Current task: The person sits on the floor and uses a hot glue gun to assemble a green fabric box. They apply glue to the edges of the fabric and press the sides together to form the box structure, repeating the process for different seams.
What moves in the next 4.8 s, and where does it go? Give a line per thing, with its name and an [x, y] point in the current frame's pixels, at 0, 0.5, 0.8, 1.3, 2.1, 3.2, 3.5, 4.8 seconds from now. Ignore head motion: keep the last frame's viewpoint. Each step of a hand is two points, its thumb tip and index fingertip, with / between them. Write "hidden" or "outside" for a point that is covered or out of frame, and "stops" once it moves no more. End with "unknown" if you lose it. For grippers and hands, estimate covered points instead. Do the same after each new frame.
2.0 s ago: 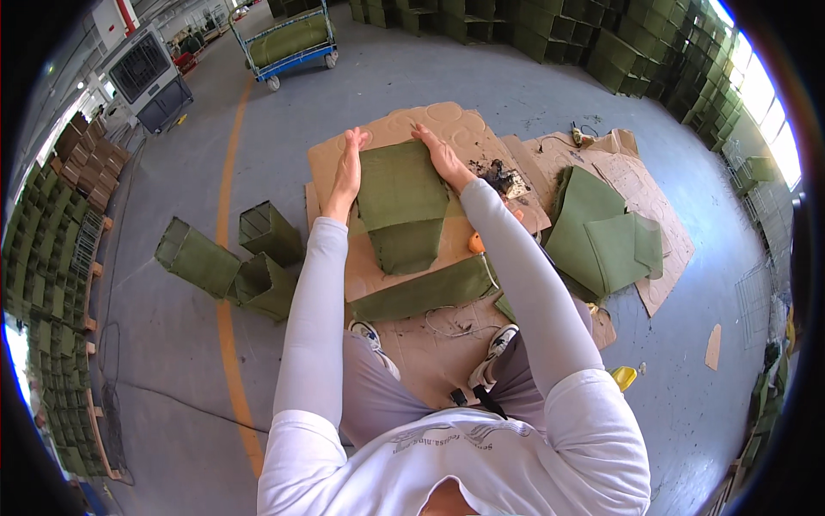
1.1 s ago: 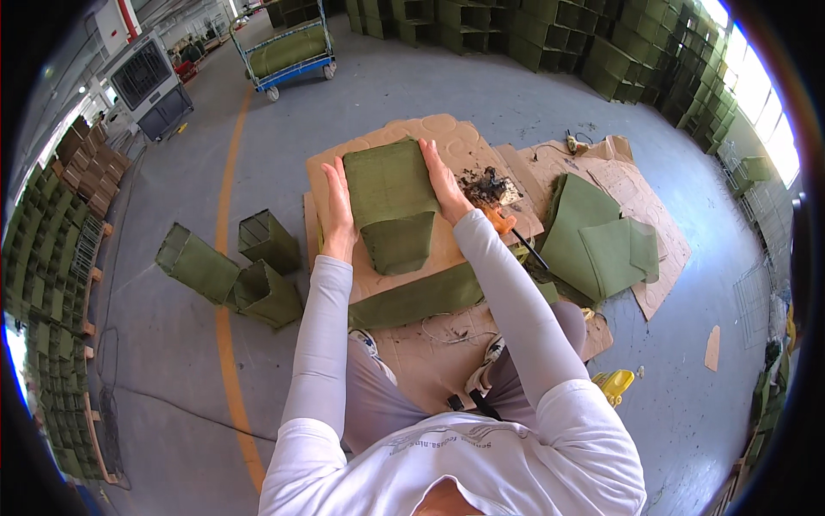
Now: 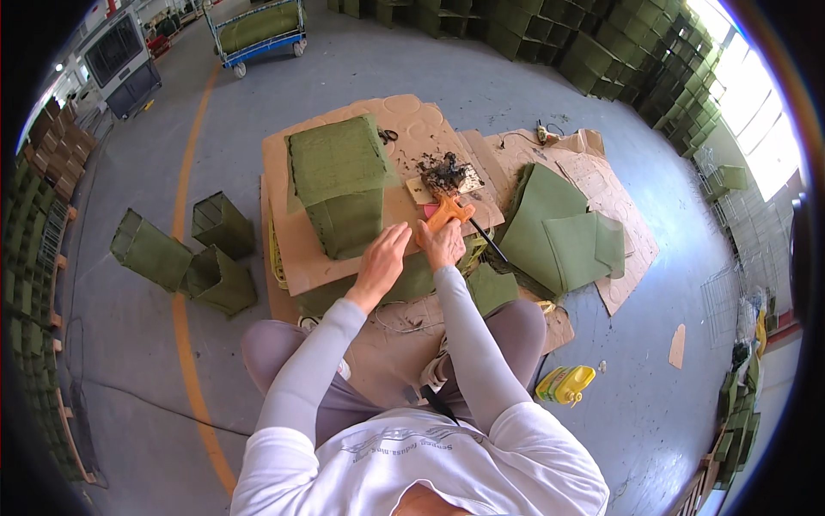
orange hot glue gun: [447, 206] [459, 199] [454, 196] [513, 204] [400, 273] [304, 274] [295, 279] [290, 283]
left hand: [398, 246]/[407, 227] [416, 222]/[423, 203] [420, 223]/[426, 212] [435, 232]/[440, 223] [315, 210]/[312, 176] [297, 183]/[300, 160] stops
right hand: [422, 227]/[450, 227] [448, 220]/[452, 226] [451, 219]/[449, 223] [514, 212]/[504, 188] [430, 279]/[429, 255] [348, 279]/[349, 269] [349, 279]/[352, 271] [356, 277]/[360, 267]

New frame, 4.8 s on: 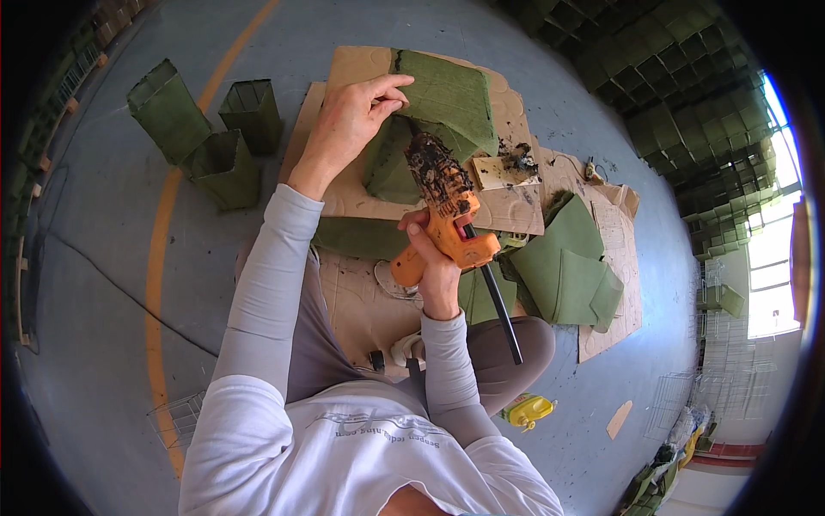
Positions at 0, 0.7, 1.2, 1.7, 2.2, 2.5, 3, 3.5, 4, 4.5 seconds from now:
orange hot glue gun: [450, 215] [462, 217] [472, 218] [484, 219] [495, 218] [487, 216] [497, 218] [507, 221] [516, 225] [516, 225]
left hand: [398, 101]/[409, 79] [397, 100]/[410, 79] [398, 101]/[411, 79] [400, 99]/[410, 77] [405, 96]/[415, 76] [408, 94]/[418, 73] [450, 110]/[461, 93] [450, 105]/[459, 88] [447, 103]/[459, 86] unknown
right hand: [410, 228]/[418, 218] [424, 229]/[434, 220] [433, 231]/[443, 219] [446, 230]/[454, 221] [455, 227]/[466, 221] [447, 227]/[457, 221] [458, 225]/[468, 218] [467, 228]/[482, 219] [475, 231]/[494, 215] [478, 229]/[495, 218]

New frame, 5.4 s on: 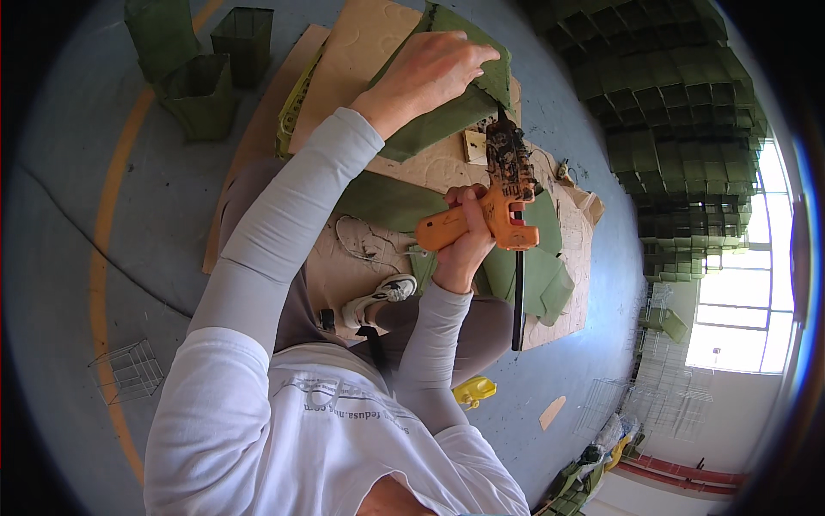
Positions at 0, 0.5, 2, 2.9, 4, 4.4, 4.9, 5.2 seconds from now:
orange hot glue gun: [507, 197] [500, 194] [489, 185] [481, 178] [522, 214] [498, 173] [493, 161] [542, 166]
left hand: [479, 65]/[493, 52] [478, 66]/[493, 52] [461, 60]/[478, 45] [444, 51]/[462, 31] [426, 61]/[440, 38] [418, 105]/[391, 37] [424, 105]/[410, 112] [470, 96]/[459, 118]
right hand: [468, 193]/[480, 188] [458, 191]/[471, 185] [440, 185]/[452, 179] [426, 179]/[441, 170] [493, 212]/[490, 195] [487, 163]/[476, 156] [501, 154]/[484, 175] [526, 129]/[487, 130]

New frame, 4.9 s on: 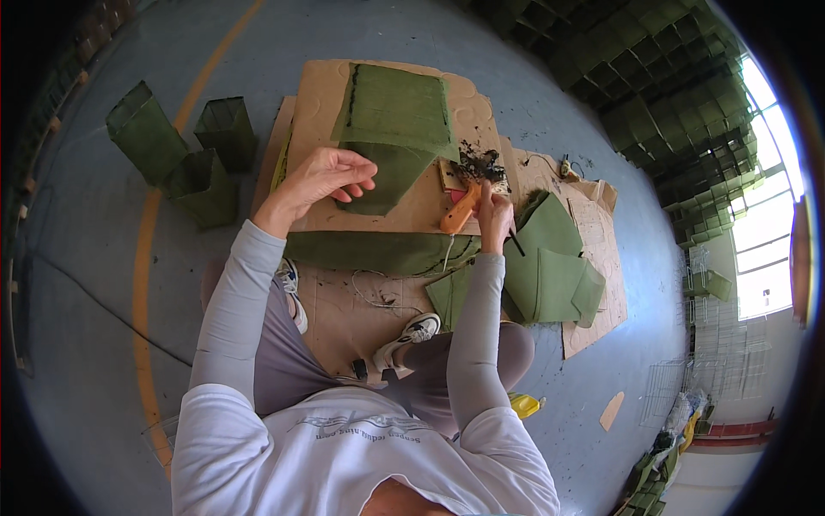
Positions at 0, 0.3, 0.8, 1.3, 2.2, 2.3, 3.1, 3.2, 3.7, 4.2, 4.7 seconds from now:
left hand: [375, 167]/[372, 173] [413, 145]/[417, 165] [426, 145]/[429, 161] [421, 150]/[424, 166] [397, 141]/[402, 162] [396, 142]/[401, 164] [371, 133]/[377, 157] [367, 129]/[375, 153] [364, 139]/[366, 159] stops
right hand: [484, 181]/[477, 204] [488, 154]/[452, 166] [450, 155]/[442, 156] [443, 157]/[438, 157] [409, 147]/[401, 153] [407, 149]/[400, 155] [398, 147]/[390, 152] [390, 143]/[383, 148] [380, 143]/[375, 153] [431, 149]/[419, 158] [441, 155]/[431, 159]

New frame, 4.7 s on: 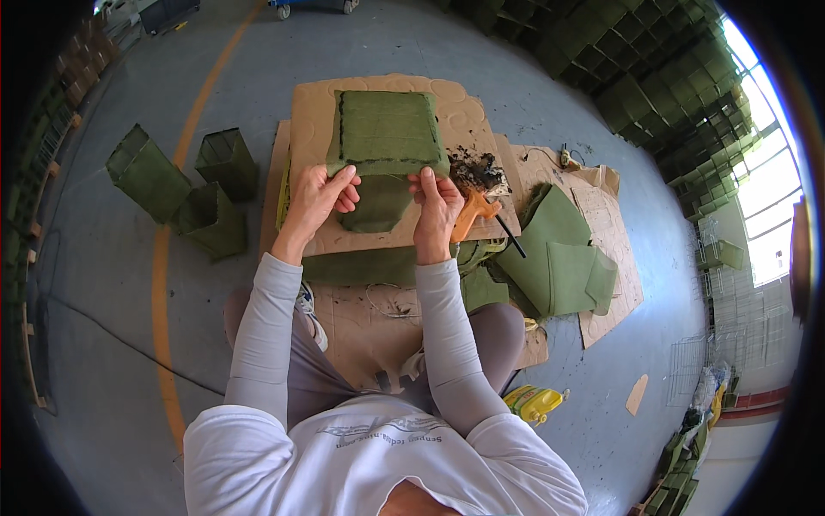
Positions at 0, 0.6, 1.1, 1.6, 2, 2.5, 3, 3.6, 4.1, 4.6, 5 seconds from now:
green fabric box: [385, 155] [385, 155] [384, 156] [386, 155] [391, 146] [391, 146] [403, 156] [403, 156] [403, 156] [400, 161] [396, 166]
left hand: [351, 166]/[355, 186] [353, 165]/[357, 184] [352, 164]/[357, 183] [347, 167]/[343, 172] [387, 214]/[377, 181] [341, 108]/[344, 108] [350, 119]/[349, 106] [327, 81]/[332, 75] [341, 87]/[343, 84] [369, 73]/[368, 78] unknown
right hand: [428, 169]/[419, 174] [397, 164]/[390, 171] [396, 162]/[389, 169] [419, 172]/[413, 174] [440, 159]/[429, 152] [461, 151]/[465, 130] [498, 137]/[483, 116] [500, 107]/[489, 92] [495, 104]/[474, 98] [427, 76]/[434, 74] [375, 110]/[393, 88]

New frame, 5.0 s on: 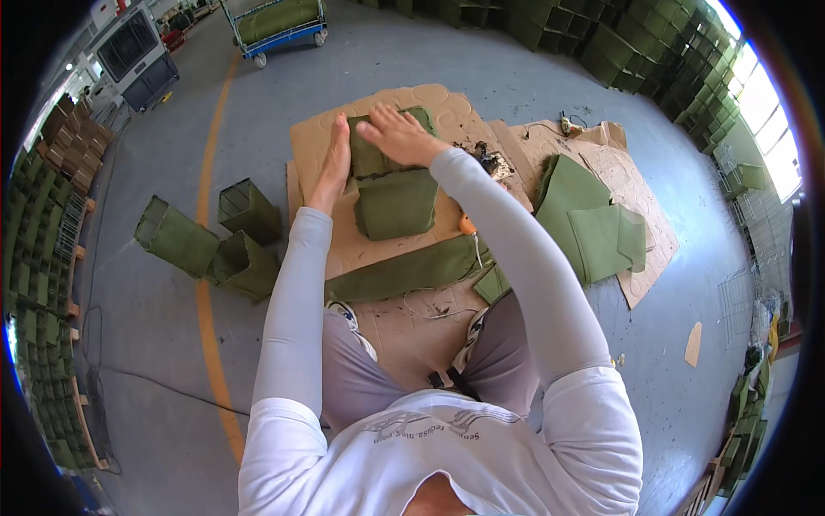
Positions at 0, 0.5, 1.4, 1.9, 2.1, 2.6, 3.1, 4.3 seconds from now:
green fabric box: [393, 174] [388, 175] [408, 170] [394, 170] [399, 172] [391, 175] [421, 169] [400, 171]
right hand: [361, 130]/[374, 105] [395, 129]/[410, 94] [445, 103]/[437, 95] [390, 106]/[395, 98] [371, 129]/[377, 108] [368, 133]/[364, 111] [460, 114]/[465, 92] [450, 112]/[435, 107]

